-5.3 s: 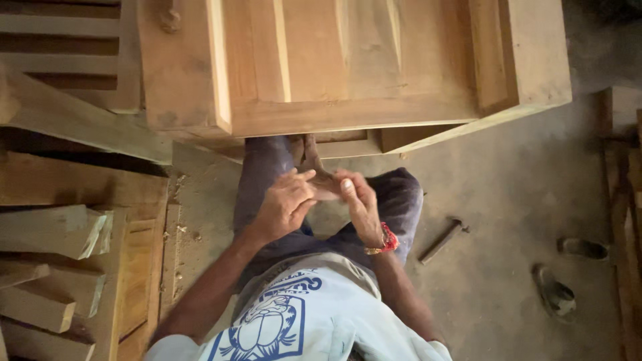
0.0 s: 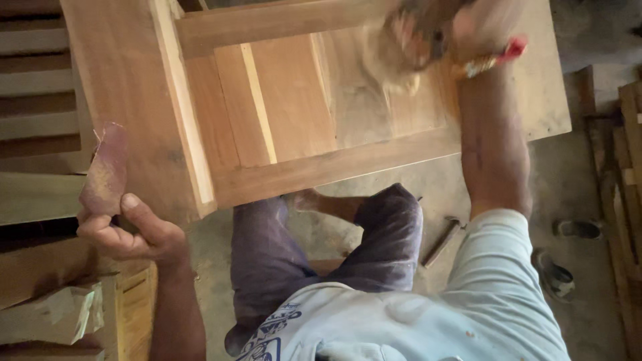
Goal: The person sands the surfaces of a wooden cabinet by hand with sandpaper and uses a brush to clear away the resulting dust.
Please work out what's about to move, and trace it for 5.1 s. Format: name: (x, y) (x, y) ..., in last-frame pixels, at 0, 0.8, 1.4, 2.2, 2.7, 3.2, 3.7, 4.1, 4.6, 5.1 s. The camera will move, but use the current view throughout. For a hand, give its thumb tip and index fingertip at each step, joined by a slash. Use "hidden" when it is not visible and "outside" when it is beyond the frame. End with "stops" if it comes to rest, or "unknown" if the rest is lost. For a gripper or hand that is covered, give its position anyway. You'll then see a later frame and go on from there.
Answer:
reddish-brown sandpaper piece: (106, 168) (113, 171) (94, 179) (107, 171) (107, 170) (369, 197) (451, 194) (445, 196) (428, 153) (436, 140)
wooden-handled dusting brush: hidden outside outside (434, 35) (557, 68) (564, 92) stops
left hand: (129, 201)/(118, 211) (130, 197)/(119, 208) (106, 204)/(105, 209) (126, 198)/(122, 208) (128, 201)/(127, 211) (339, 214)/(336, 212) (376, 184)/(397, 153) (390, 180)/(414, 147) (359, 196)/(362, 160) (421, 158)/(433, 145)

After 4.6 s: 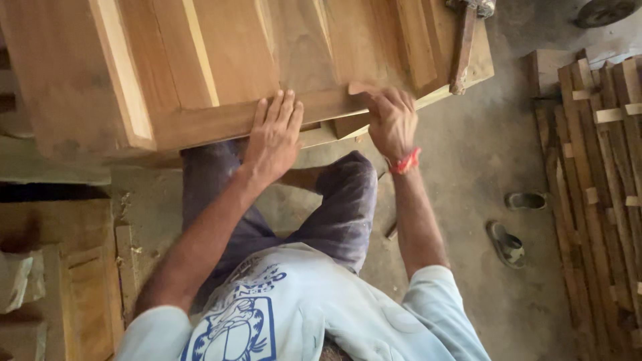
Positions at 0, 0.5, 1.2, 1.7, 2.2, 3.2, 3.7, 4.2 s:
reddish-brown sandpaper piece: (365, 91) (374, 81) (358, 86) (370, 77) (388, 70) (193, 106) (366, 68) (240, 100)
left hand: (304, 137)/(303, 99) (361, 100)/(372, 86) (348, 98)/(351, 92) (359, 91)/(359, 88) (370, 81)/(378, 72) (202, 126)/(204, 116) (360, 80)/(362, 79) (241, 120)/(245, 109)
right hand: (370, 104)/(365, 96) (374, 102)/(369, 92) (354, 104)/(351, 91) (365, 92)/(360, 77) (375, 87)/(371, 85) (222, 125)/(207, 111) (369, 85)/(365, 80) (264, 122)/(250, 102)

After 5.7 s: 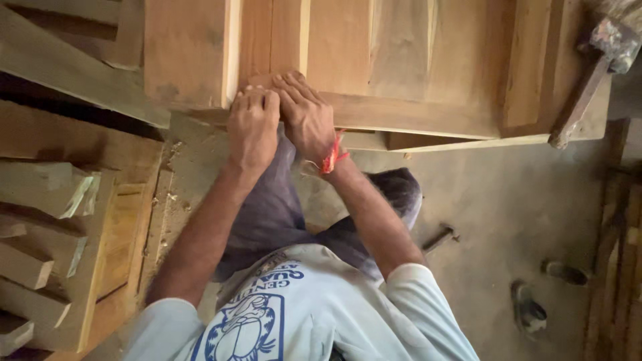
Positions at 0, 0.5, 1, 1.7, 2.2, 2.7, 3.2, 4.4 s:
reddish-brown sandpaper piece: (265, 82) (401, 95) (308, 87) (266, 76) (430, 97) (300, 84) (336, 85) (293, 85)
left hand: (273, 112)/(271, 99) (397, 117)/(396, 110) (311, 112)/(309, 103) (270, 112)/(269, 89) (414, 121)/(416, 109) (302, 115)/(303, 100) (327, 117)/(329, 99) (296, 114)/(298, 103)
right hand: (284, 114)/(275, 87) (395, 119)/(397, 98) (320, 117)/(315, 92) (282, 103)/(274, 80) (424, 124)/(423, 102) (319, 115)/(311, 93) (347, 118)/(338, 97) (311, 116)/(304, 87)

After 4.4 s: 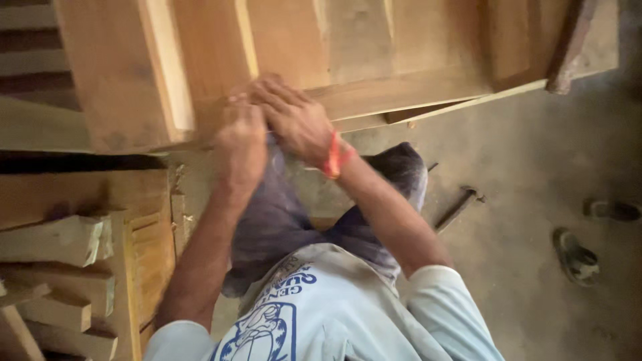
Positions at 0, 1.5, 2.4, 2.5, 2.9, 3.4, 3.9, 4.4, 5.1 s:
reddish-brown sandpaper piece: (251, 90) (386, 71) (421, 64) (354, 64) (287, 76) (286, 74) (394, 68) (217, 82) (303, 78)
left hand: (262, 119)/(262, 108) (380, 96)/(373, 92) (416, 84)/(414, 80) (352, 91)/(352, 88) (295, 110)/(292, 105) (292, 110)/(289, 94) (388, 102)/(387, 96) (235, 121)/(229, 106) (299, 117)/(303, 112)
right hand: (276, 119)/(261, 90) (396, 107)/(391, 87) (419, 87)/(418, 66) (360, 92)/(352, 69) (311, 109)/(301, 87) (306, 106)/(290, 84) (395, 106)/(390, 85) (251, 117)/(235, 97) (315, 116)/(303, 91)

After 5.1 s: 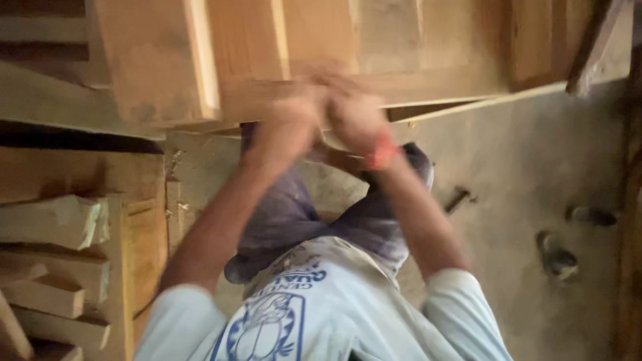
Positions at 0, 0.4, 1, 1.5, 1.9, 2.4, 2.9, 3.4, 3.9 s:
reddish-brown sandpaper piece: (317, 73) (326, 76) (236, 72) (435, 76) (241, 78) (423, 70) (261, 78) (396, 64) (315, 71)
left hand: (310, 111)/(314, 106) (329, 105)/(329, 103) (244, 111)/(240, 94) (425, 95)/(424, 81) (253, 113)/(251, 99) (416, 92)/(414, 80) (274, 111)/(271, 97) (387, 92)/(388, 80) (322, 103)/(321, 96)
right hand: (328, 110)/(317, 85) (342, 105)/(335, 91) (258, 104)/(245, 80) (427, 101)/(425, 87) (263, 111)/(248, 86) (419, 95)/(414, 84) (290, 109)/(277, 88) (390, 96)/(386, 81) (327, 115)/(321, 92)

